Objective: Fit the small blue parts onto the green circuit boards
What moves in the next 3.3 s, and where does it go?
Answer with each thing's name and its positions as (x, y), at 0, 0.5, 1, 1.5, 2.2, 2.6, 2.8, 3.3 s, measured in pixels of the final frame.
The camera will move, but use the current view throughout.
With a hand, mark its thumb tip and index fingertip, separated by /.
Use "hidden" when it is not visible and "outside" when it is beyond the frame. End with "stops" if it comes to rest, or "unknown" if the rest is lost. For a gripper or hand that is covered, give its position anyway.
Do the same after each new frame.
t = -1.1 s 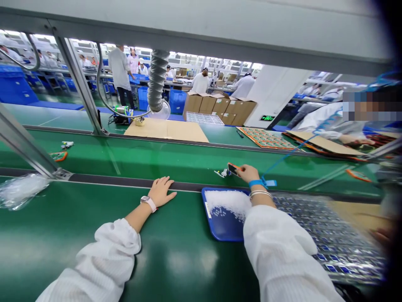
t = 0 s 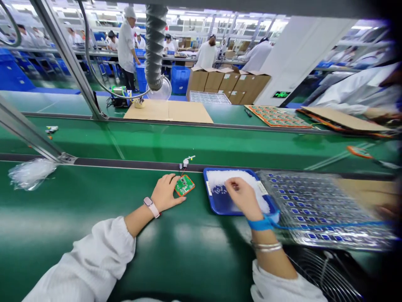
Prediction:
green circuit board with orange rim: (184, 185) (180, 203) (181, 207) stops
left hand: (186, 198)/(181, 178) (175, 213)/(184, 194) (184, 199)/(185, 197) (183, 199)/(183, 201) (184, 201)/(182, 199) (183, 198)/(184, 199) (186, 197)/(186, 199) (184, 200)/(185, 202)
right hand: (222, 183)/(221, 186) (227, 190)/(228, 194) (210, 190)/(209, 194) (186, 198)/(186, 203) (227, 190)/(227, 194) (220, 191)/(220, 195) (194, 196)/(193, 201) (187, 199)/(186, 203)

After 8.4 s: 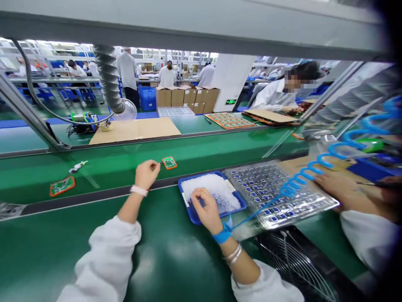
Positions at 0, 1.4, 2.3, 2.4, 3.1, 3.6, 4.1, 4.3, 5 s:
green circuit board with orange rim: (169, 163) (158, 228) (160, 226) (161, 225) (158, 228) (157, 229) (159, 232) (159, 232) (140, 159)
left hand: (162, 165)/(159, 167) (158, 219)/(161, 218) (162, 225)/(160, 218) (165, 235)/(162, 220) (164, 217)/(166, 218) (162, 220)/(163, 225) (161, 219)/(163, 223) (161, 221)/(161, 220) (145, 165)/(136, 152)
right hand: (194, 197)/(193, 202) (169, 213)/(169, 218) (189, 202)/(187, 206) (198, 199)/(198, 202) (171, 213)/(171, 218) (167, 219)/(168, 225) (167, 217)/(168, 223) (166, 217)/(168, 223) (176, 206)/(172, 207)

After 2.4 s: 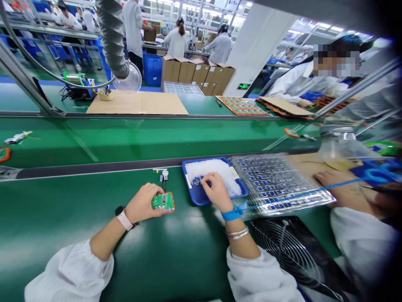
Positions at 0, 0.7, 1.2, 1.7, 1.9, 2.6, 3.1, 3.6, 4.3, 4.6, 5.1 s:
green circuit board with orange rim: (163, 202) (162, 206) (160, 205) (162, 210) (162, 211) (144, 132) (133, 147) (47, 148) stops
left hand: (165, 211)/(163, 197) (166, 195)/(167, 196) (164, 197)/(164, 202) (162, 196)/(163, 200) (162, 198)/(161, 197) (149, 141)/(139, 126) (148, 161)/(144, 150) (146, 186)/(143, 174) stops
right hand: (201, 181)/(200, 184) (174, 191)/(173, 196) (169, 196)/(169, 202) (168, 195)/(169, 200) (168, 195)/(169, 200) (179, 186)/(175, 186) (207, 175)/(203, 173) (212, 179)/(205, 173) (214, 181)/(206, 178) (213, 181)/(204, 180) (210, 183)/(203, 183)

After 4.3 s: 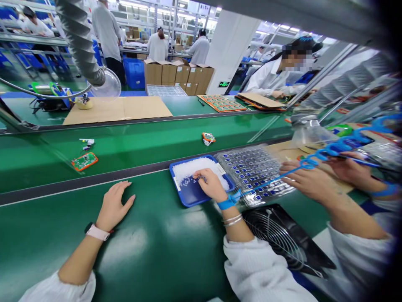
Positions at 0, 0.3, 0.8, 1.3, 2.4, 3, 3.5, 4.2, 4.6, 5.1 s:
left hand: (134, 195)/(131, 184) (134, 195)/(131, 184) (134, 196)/(132, 184) (134, 196)/(132, 185) (134, 196)/(132, 186) (134, 196)/(132, 186) (134, 196)/(133, 187) (134, 196)/(132, 187) (134, 196)/(133, 187) (138, 177)/(137, 170)

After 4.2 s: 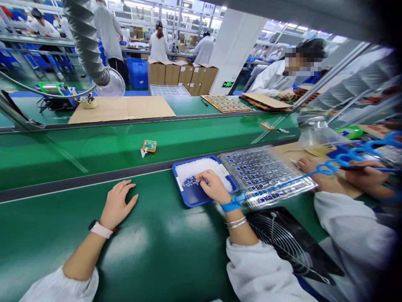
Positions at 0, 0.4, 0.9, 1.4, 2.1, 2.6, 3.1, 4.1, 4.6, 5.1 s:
green circuit board with orange rim: (150, 146) (150, 146) (150, 146) (124, 148) (151, 213) (146, 225) (147, 223) (151, 215) stops
left hand: (137, 195)/(135, 186) (137, 195)/(136, 186) (141, 176)/(140, 169) (128, 151)/(116, 146) (153, 220)/(155, 197) (156, 209)/(158, 211) (157, 213)/(156, 208) (156, 205)/(158, 202) (154, 203)/(156, 207) (154, 205)/(157, 206)
right hand: (203, 181)/(196, 181) (202, 181)/(195, 182) (202, 180)/(196, 178) (202, 176)/(201, 179) (195, 181)/(194, 185) (159, 208)/(159, 212) (162, 205)/(162, 211) (170, 196)/(169, 201) (160, 202)/(160, 207) (159, 203)/(159, 208)

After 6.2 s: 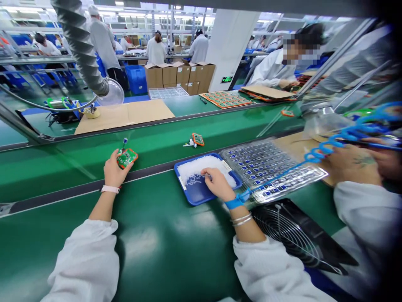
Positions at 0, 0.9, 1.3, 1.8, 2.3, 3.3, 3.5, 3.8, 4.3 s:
green circuit board with orange rim: (127, 158) (39, 182) stops
green circuit board with orange rim: (198, 139) (198, 139) (198, 139) (198, 139) (198, 139) (198, 139) (198, 139) (134, 153) (129, 152)
left hand: (133, 163)/(119, 149) (127, 167)/(121, 158) (127, 167)/(122, 159) (127, 167)/(123, 160) (127, 167)/(124, 161) (128, 168)/(124, 161) (128, 167)/(124, 161) (140, 161)/(132, 153) (134, 158)/(123, 150)

